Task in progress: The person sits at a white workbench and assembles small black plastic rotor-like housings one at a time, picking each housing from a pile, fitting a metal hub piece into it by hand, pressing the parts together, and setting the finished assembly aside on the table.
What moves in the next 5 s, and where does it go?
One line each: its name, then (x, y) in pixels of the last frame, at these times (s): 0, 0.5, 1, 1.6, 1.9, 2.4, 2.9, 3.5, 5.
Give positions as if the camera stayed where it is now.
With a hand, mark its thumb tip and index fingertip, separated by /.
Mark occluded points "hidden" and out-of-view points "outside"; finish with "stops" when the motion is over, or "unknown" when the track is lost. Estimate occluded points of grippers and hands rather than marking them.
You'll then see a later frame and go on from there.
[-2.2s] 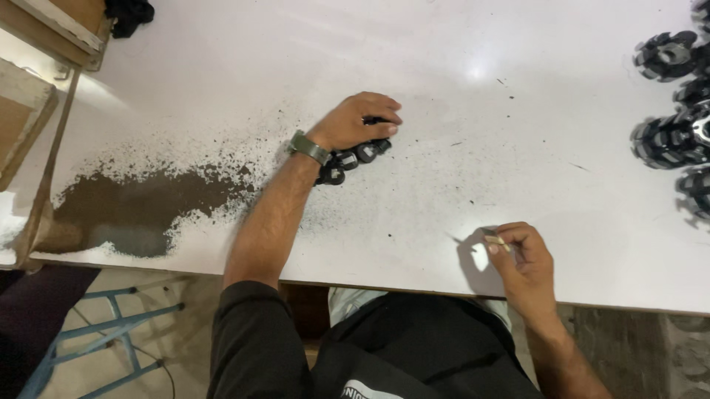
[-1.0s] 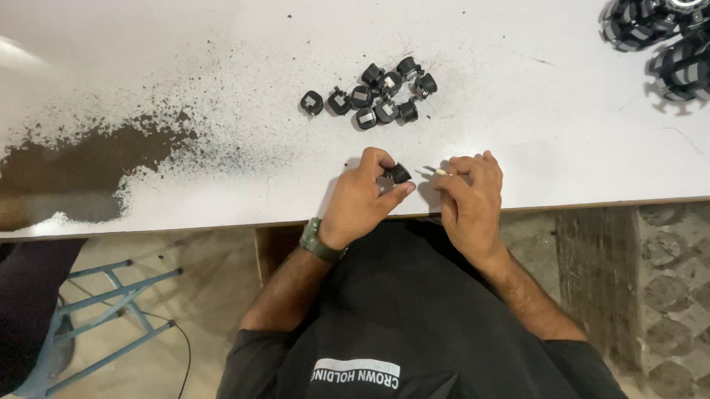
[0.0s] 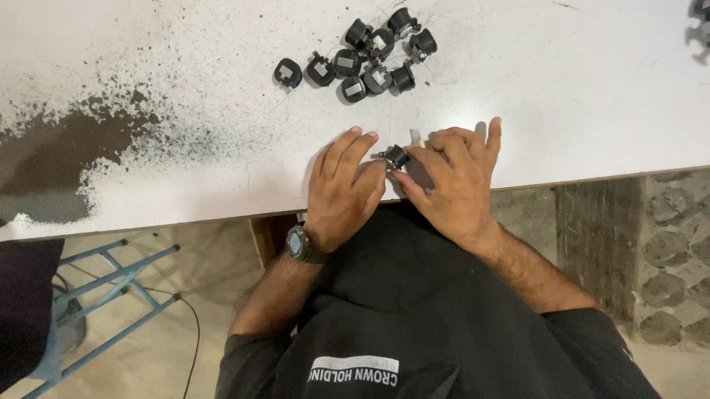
small blade tool with taped handle: (417, 141) (408, 181) (408, 184) (395, 177) (395, 173) (417, 133) (418, 139) (422, 141) (416, 178)
black plastic spool housing: (395, 157) (393, 156) (392, 155) (389, 153) (388, 155) (396, 155) (400, 157) (405, 162) (411, 160)
left hand: (381, 172)/(380, 164) (380, 172)/(378, 164) (381, 174)/(382, 167) (376, 168)/(376, 165) (376, 169)/(377, 163) (382, 158)/(378, 142) (378, 164)/(380, 162) (382, 166)/(381, 157) (396, 162)/(393, 161)
right hand: (404, 176)/(414, 153) (405, 182)/(410, 174) (400, 179)/(404, 173) (399, 182)/(399, 182) (399, 175)/(397, 178) (402, 176)/(409, 148) (398, 173)/(411, 152) (403, 177)/(414, 154) (416, 187)/(422, 181)

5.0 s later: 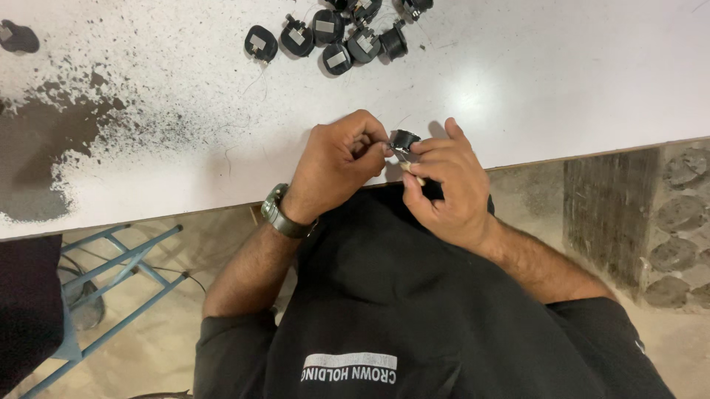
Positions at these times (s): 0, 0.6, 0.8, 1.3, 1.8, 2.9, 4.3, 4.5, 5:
small blade tool with taped handle: (407, 165) (405, 166) (406, 166) (448, 134) (462, 122) (404, 174) (381, 176) (379, 179) (397, 132)
black plastic spool housing: (403, 142) (401, 143) (402, 143) (441, 110) (568, 2) stops
black plastic spool housing: (393, 43) (393, 43) (393, 43) (393, 43) (382, 105) (383, 155) stops
left hand: (384, 147)/(381, 146) (384, 154)/(378, 150) (384, 154)/(379, 150) (401, 131)/(388, 116) (382, 126)/(380, 95) (360, 179)/(357, 177) (361, 174)/(360, 170) (356, 173)/(352, 164) (370, 163)/(370, 152)
right hand: (408, 174)/(414, 169) (407, 175)/(414, 174) (407, 174)/(412, 177) (449, 143)/(454, 139) (467, 146)/(457, 133) (395, 185)/(396, 178) (387, 178)/(382, 183) (385, 187)/(381, 190) (380, 174)/(385, 144)

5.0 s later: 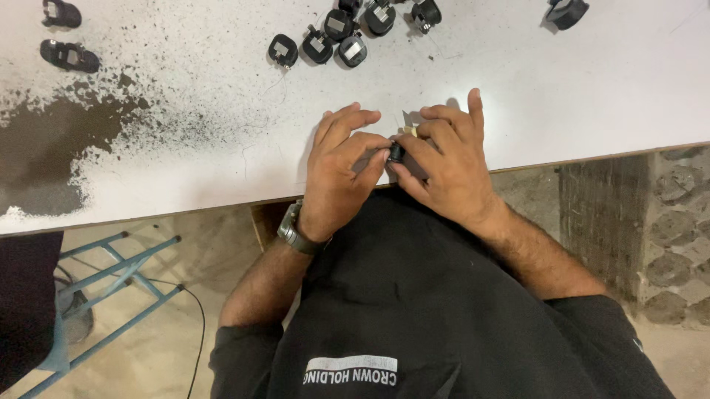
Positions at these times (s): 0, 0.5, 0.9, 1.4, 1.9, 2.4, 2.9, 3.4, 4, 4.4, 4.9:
small blade tool with taped handle: (410, 129) (416, 133) (420, 132) (418, 132) (416, 164) (396, 173) (402, 171) (453, 134) (459, 120) (432, 131) (437, 136)
black plastic spool housing: (395, 152) (400, 153) (400, 152) (398, 155) (398, 153) (395, 153) (397, 155) (450, 114) (505, 82) stops
black plastic spool housing: (352, 51) (352, 51) (352, 51) (352, 51) (352, 51) (352, 51) (352, 51) (352, 51) (385, 111) (406, 149) (404, 153)
left hand: (386, 156)/(386, 144) (391, 162)/(389, 154) (380, 162)/(381, 160) (381, 162)/(379, 154) (380, 165)/(374, 161) (377, 169)/(371, 166) (379, 171)/(373, 168) (412, 136)/(389, 127) (421, 115)/(401, 118) (391, 159)/(396, 127) (391, 171)/(390, 159)
right hand: (394, 168)/(400, 138) (401, 170)/(406, 145) (401, 169)/(412, 143) (404, 170)/(407, 144) (409, 178)/(407, 170) (399, 179)/(400, 177) (404, 177)/(404, 177) (455, 144)/(456, 135) (443, 157)/(448, 129) (410, 168)/(423, 145) (418, 172)/(426, 154)

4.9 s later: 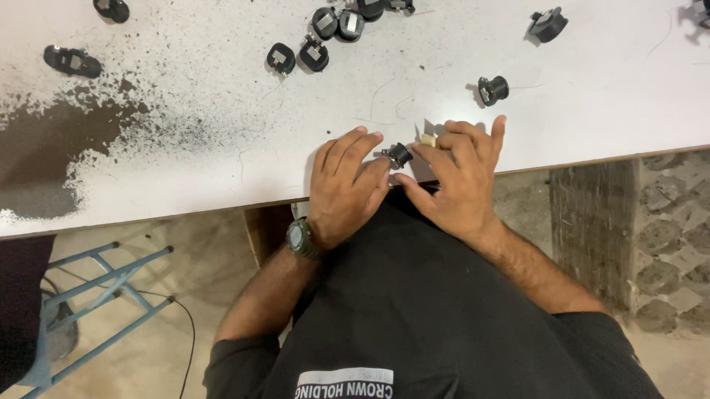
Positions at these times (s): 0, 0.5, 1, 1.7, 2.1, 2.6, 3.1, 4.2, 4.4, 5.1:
small blade tool with taped handle: (428, 139) (414, 182) (411, 182) (408, 181) (394, 176) (421, 167) (416, 140) (421, 136) (413, 172) (408, 175)
left hand: (384, 172)/(384, 160) (381, 174)/(381, 166) (380, 173)/(379, 168) (378, 169)/(377, 163) (375, 170)/(375, 168) (370, 170)/(363, 154) (388, 161)/(386, 154) (380, 167)/(378, 162) (382, 168)/(376, 163) (378, 159)/(372, 157)
right hand: (410, 173)/(418, 155) (407, 181)/(409, 174) (405, 180)/(406, 175) (403, 179)/(405, 177) (398, 177)/(395, 179) (415, 177)/(409, 172) (401, 176)/(407, 151) (407, 173)/(412, 152) (408, 183)/(411, 174) (408, 175)/(408, 169)

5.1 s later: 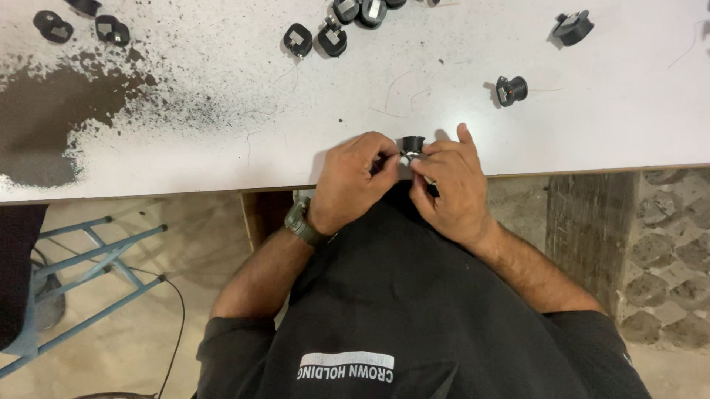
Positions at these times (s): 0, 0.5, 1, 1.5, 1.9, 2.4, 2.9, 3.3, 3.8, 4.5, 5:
small blade tool with taped handle: (420, 170) (448, 145) (418, 133) (422, 141) (437, 153) (414, 179) (414, 181) (400, 174) (397, 169) (420, 132) (418, 137)
black plastic spool housing: (412, 146) (479, 87) stops
black plastic spool housing: (297, 40) (348, 68) (394, 152) (398, 154) (399, 152) (400, 150) (401, 149) (395, 148) (392, 151) (408, 152) (408, 158)
left hand: (392, 151)/(386, 148) (360, 85)/(343, 64) (387, 171)/(386, 145) (378, 180)/(375, 178) (381, 191)/(367, 175) (387, 167)/(387, 161) (391, 161)/(389, 162) (385, 165)/(384, 161) (379, 167)/(379, 161) (388, 161)/(389, 152) (394, 162)/(394, 157)
right hand: (420, 169)/(421, 163) (445, 160)/(439, 150) (401, 170)/(407, 143) (400, 170)/(414, 149) (420, 173)/(426, 161) (408, 176)/(413, 169) (406, 175)/(410, 171) (405, 180)/(407, 179) (405, 175)/(399, 173) (401, 169)/(409, 143) (401, 174)/(410, 148)

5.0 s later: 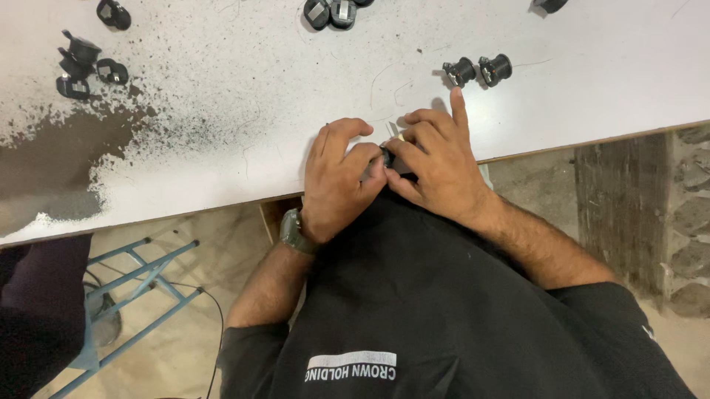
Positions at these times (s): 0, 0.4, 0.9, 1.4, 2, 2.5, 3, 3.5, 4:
small blade tool with taped handle: (397, 133) (404, 128) (395, 180) (391, 172) (418, 134) (379, 131) (390, 131) (417, 178) (391, 177)
black plastic spool housing: (386, 156) (384, 155) (376, 160) (378, 157) outside hidden hidden hidden hidden
black plastic spool housing: (316, 13) (316, 13) (316, 13) (316, 13) (322, 50) (334, 143) (379, 151) stops
left hand: (375, 161)/(373, 156) (363, 165)/(360, 162) (365, 175)/(359, 171) (368, 175)/(363, 169) (320, 65)/(315, 35) (338, 170)/(323, 152) (356, 167)/(357, 155) (360, 169)/(355, 161) (361, 170)/(359, 165)
right hand: (386, 172)/(390, 145) (392, 168)/(395, 146) (391, 180)/(391, 177) (394, 176)/(392, 174) (422, 149)/(412, 145) (375, 174)/(371, 144) (378, 170)/(383, 144) (410, 176)/(415, 166) (388, 175)/(385, 170)

